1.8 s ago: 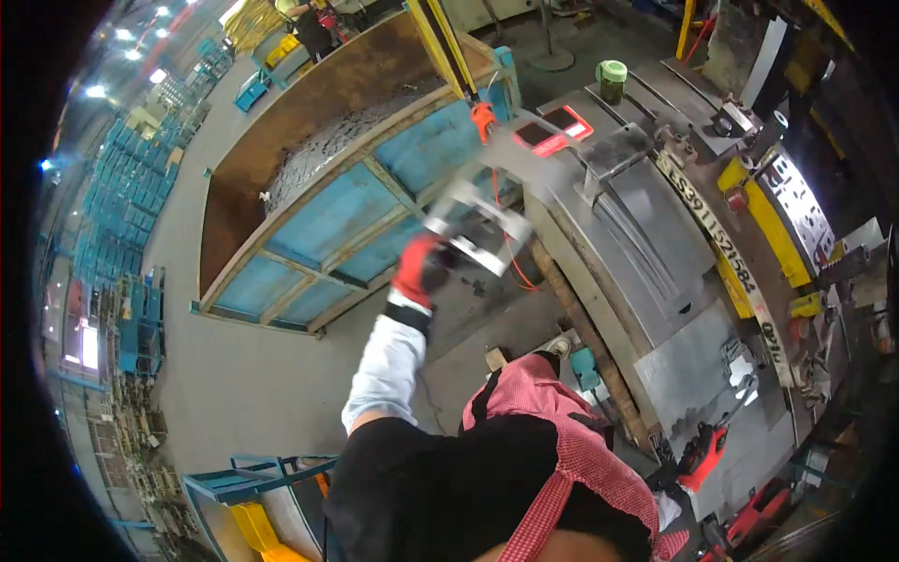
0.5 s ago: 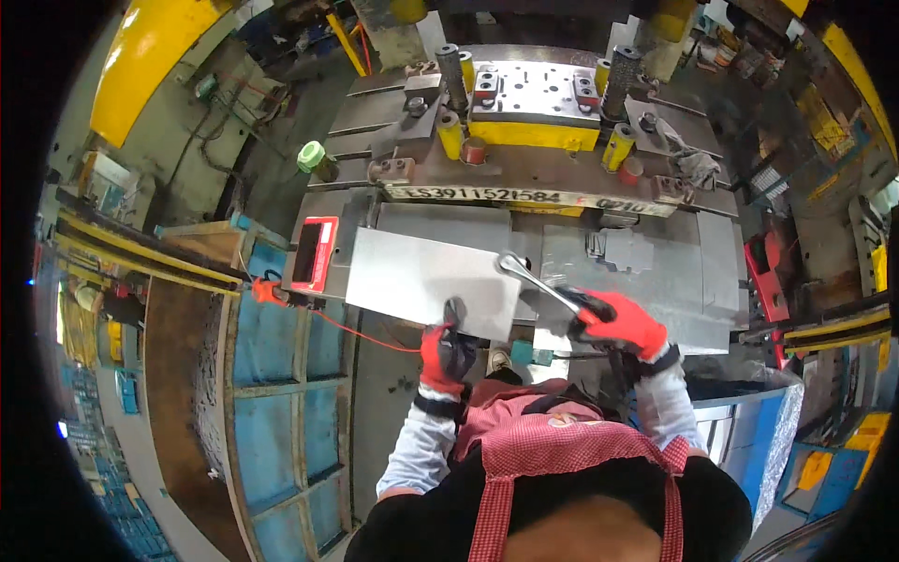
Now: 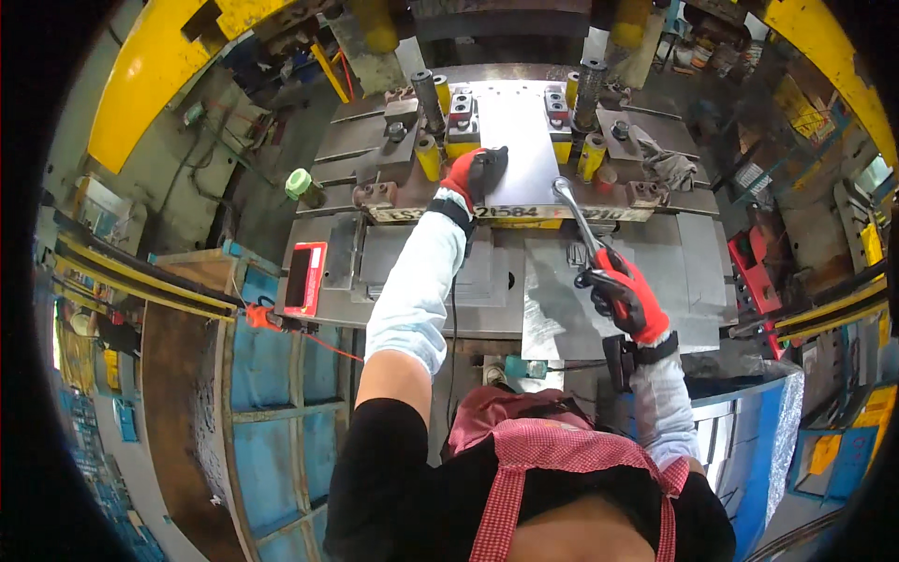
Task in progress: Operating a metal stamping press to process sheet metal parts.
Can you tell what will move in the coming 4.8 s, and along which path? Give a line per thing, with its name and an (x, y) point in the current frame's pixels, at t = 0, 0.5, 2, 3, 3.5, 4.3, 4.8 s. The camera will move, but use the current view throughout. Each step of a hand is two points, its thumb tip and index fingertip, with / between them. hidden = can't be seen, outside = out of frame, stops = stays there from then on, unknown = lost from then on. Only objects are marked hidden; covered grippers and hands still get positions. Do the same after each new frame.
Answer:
metal magnetic pickup tool: (582, 225) (576, 221) (652, 321) (639, 251) (573, 133) (666, 296) (666, 305)
rectangular metal sheet: (515, 145) (515, 146) (529, 142) (521, 145) (512, 152) (517, 123) (517, 123)
left hand: (482, 153)/(496, 151) (499, 185)/(523, 187) (502, 175)/(519, 174) (494, 178)/(527, 187) (497, 183)/(525, 192) (484, 195)/(498, 199) (470, 328)/(464, 309)
right hand: (598, 275)/(589, 265) (598, 259)/(592, 256) (650, 344)/(646, 347) (634, 306)/(639, 279) (589, 185)/(584, 168) (653, 333)/(652, 326) (656, 333)/(657, 329)

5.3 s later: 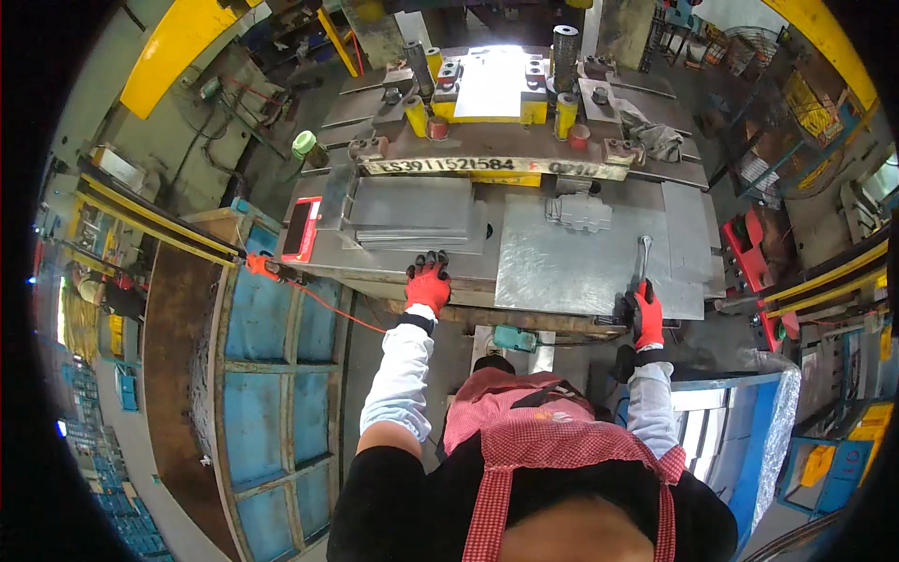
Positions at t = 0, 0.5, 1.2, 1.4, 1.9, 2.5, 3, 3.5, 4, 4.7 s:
metal magnetic pickup tool: (645, 264) (645, 265) (642, 265) (653, 258) (520, 83) (616, 231) (551, 223) (536, 120) (524, 89) (640, 269)
rectangular metal sheet: (490, 81) (490, 81) (490, 81) (490, 81) (490, 81) (489, 85) (449, 217) (507, 119) (488, 98) (488, 100)
left hand: (449, 278)/(443, 260) (449, 277)/(445, 261) (447, 277)/(440, 261) (446, 279)/(445, 262) (484, 189)/(485, 196) (476, 113)/(486, 110) (421, 170)/(429, 161) (416, 136)/(440, 141) (472, 140)/(501, 139) (469, 132)/(491, 133)
right hand: (635, 291)/(639, 286) (632, 293)/(633, 287) (637, 293)/(640, 286) (640, 285)/(646, 271) (537, 91)/(532, 95) (627, 269)/(626, 265) (587, 285)/(592, 229) (549, 158)/(540, 151) (540, 131)/(540, 115) (630, 300)/(639, 284)

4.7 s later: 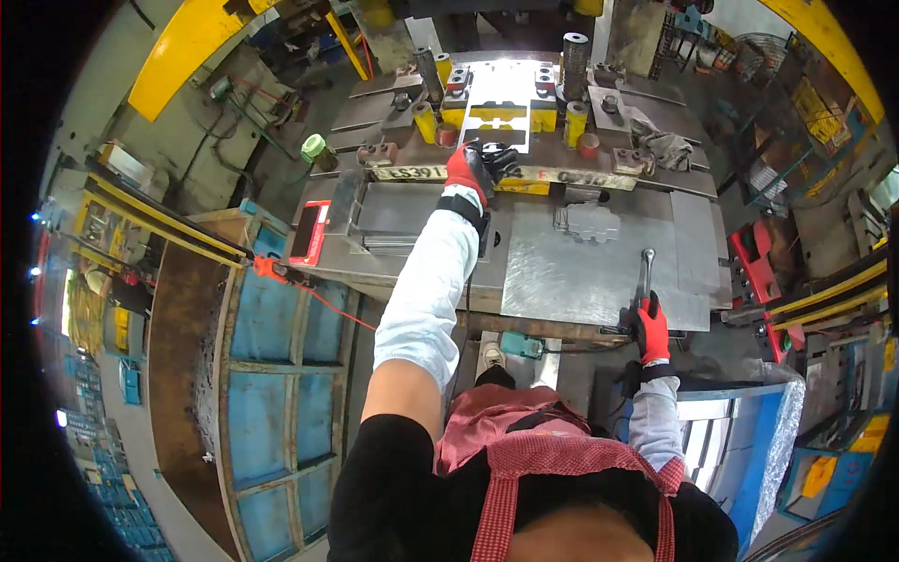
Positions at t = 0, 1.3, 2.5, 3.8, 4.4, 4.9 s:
metal magnetic pickup tool: (648, 278) (647, 276) (544, 83) (652, 272) (643, 270) (497, 196)
left hand: (478, 139)/(499, 141) (476, 142)/(491, 137) (481, 148)/(501, 145) (532, 245)/(535, 211) (604, 246)/(617, 215) (467, 268)/(470, 254)
right hand: (637, 310)/(646, 293) (639, 305)/(650, 289) (553, 110)/(546, 105) (637, 312)/(644, 295) (626, 317)/(636, 295) (526, 216)/(524, 212)

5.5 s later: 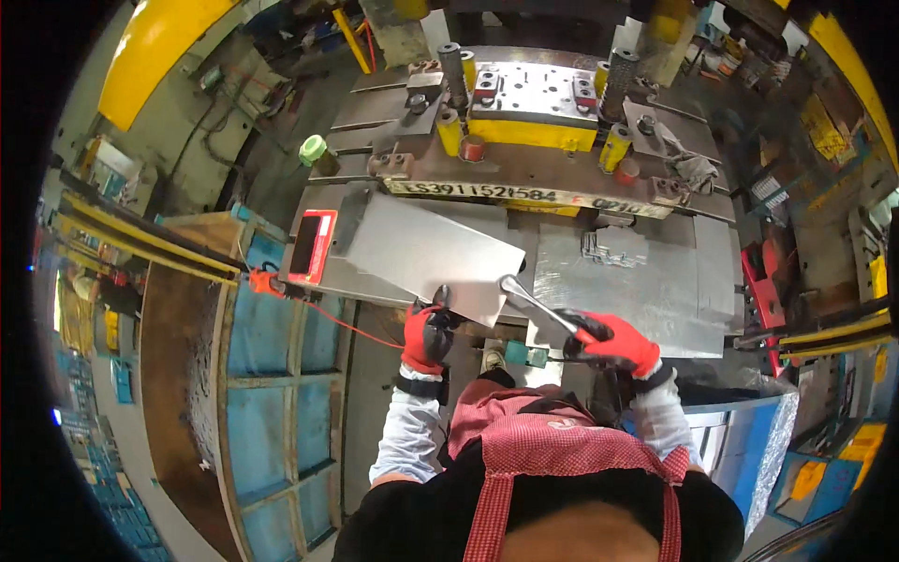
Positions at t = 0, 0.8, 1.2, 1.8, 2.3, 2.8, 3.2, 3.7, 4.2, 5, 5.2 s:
metal magnetic pickup tool: (544, 309) (567, 212) (582, 199) (666, 301) (661, 296) (669, 299) (655, 295) (689, 260) (583, 110) (662, 285) (676, 305)
rectangular metal sheet: (435, 259) (542, 126) (536, 126) (535, 124) (523, 122) (541, 124) (505, 151) (536, 125) (531, 131) (536, 108) (536, 108)
left hand: (463, 306)/(463, 291) (497, 142)/(515, 142) (511, 163)/(526, 163) (509, 154)/(522, 152) (501, 151)/(510, 151) (510, 153)/(521, 151) (487, 158)/(490, 157) (504, 155)/(516, 155) (511, 163)/(527, 166) (488, 160)/(504, 153) (474, 276)/(465, 259)
right hand: (586, 354)/(568, 315) (583, 266)/(589, 263) (598, 261)/(599, 253) (656, 325)/(658, 325) (652, 324)/(653, 324) (655, 326)/(657, 327) (645, 319)/(647, 319) (662, 303)/(668, 284) (599, 146)/(593, 142) (650, 327)/(649, 323) (660, 337)/(657, 332)

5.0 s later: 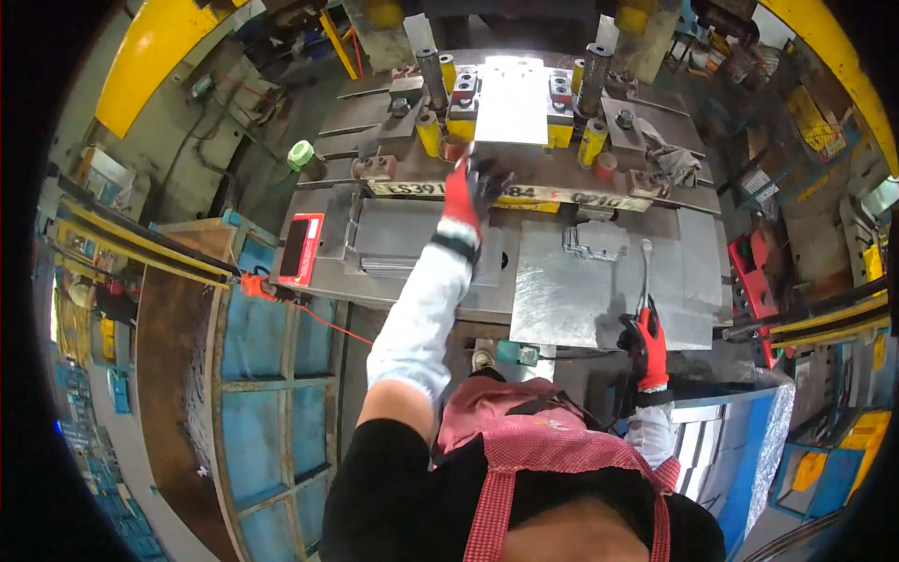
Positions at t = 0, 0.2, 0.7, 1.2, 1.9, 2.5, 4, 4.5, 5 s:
metal magnetic pickup tool: (646, 277) (663, 297) (646, 296) (649, 297) (649, 296) (603, 168) (551, 283) (550, 116) (628, 219)
rectangular metal sheet: (511, 101) (511, 101) (511, 101) (511, 101) (511, 101) (511, 101) (499, 258) (519, 121) (510, 122)
left hand: (466, 156)/(482, 148) (455, 270)/(446, 255) (458, 310)/(450, 284) (459, 310)/(450, 286) (460, 309)/(449, 288) (493, 260)/(485, 256) (465, 200)/(479, 189) (490, 174)/(524, 174) (490, 158)/(520, 161)
right hand: (635, 320)/(635, 315) (647, 330)/(644, 324) (637, 330)/(638, 322) (638, 329)/(639, 325) (638, 328)/(640, 322) (611, 224)/(614, 195) (586, 346)/(579, 301) (567, 145)/(557, 142) (627, 267)/(628, 247)

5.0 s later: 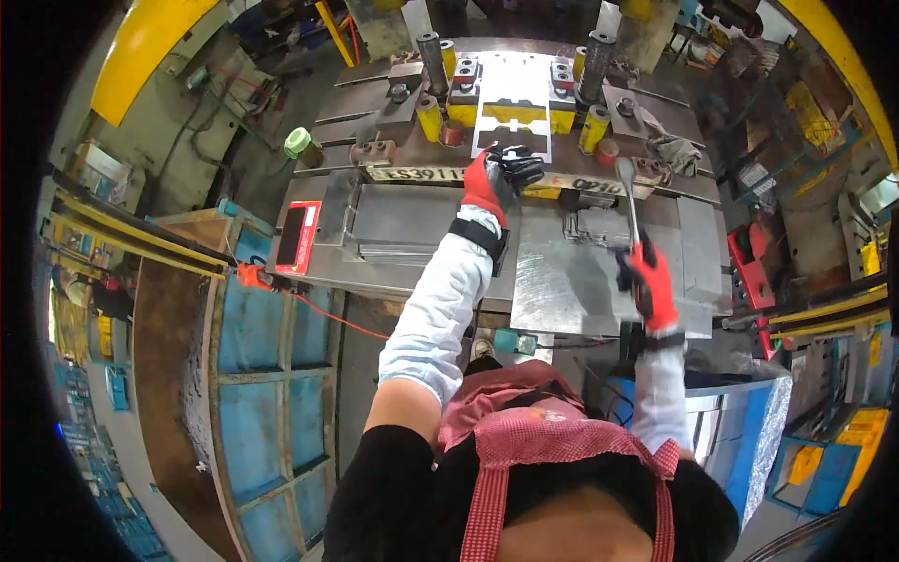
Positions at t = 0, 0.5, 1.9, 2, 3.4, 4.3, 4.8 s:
metal magnetic pickup tool: (631, 207) (645, 299) (648, 301) (649, 300) (630, 263) (498, 191) (543, 272)
rectangular metal sheet: (513, 108) (509, 105) (517, 102) (519, 103) (404, 289) hidden hidden
left hand: (493, 144)/(523, 147) (488, 141)/(516, 143) (493, 140)/(515, 142) (493, 141)/(514, 142) (357, 352)/(355, 347) (436, 256)/(461, 243) (431, 266)/(436, 249)
right hand: (629, 254)/(630, 234) (641, 323)/(637, 325) (638, 330)/(637, 322) (641, 329)/(639, 321) (633, 285)/(633, 286) (527, 228)/(524, 218) (573, 323)/(557, 284)

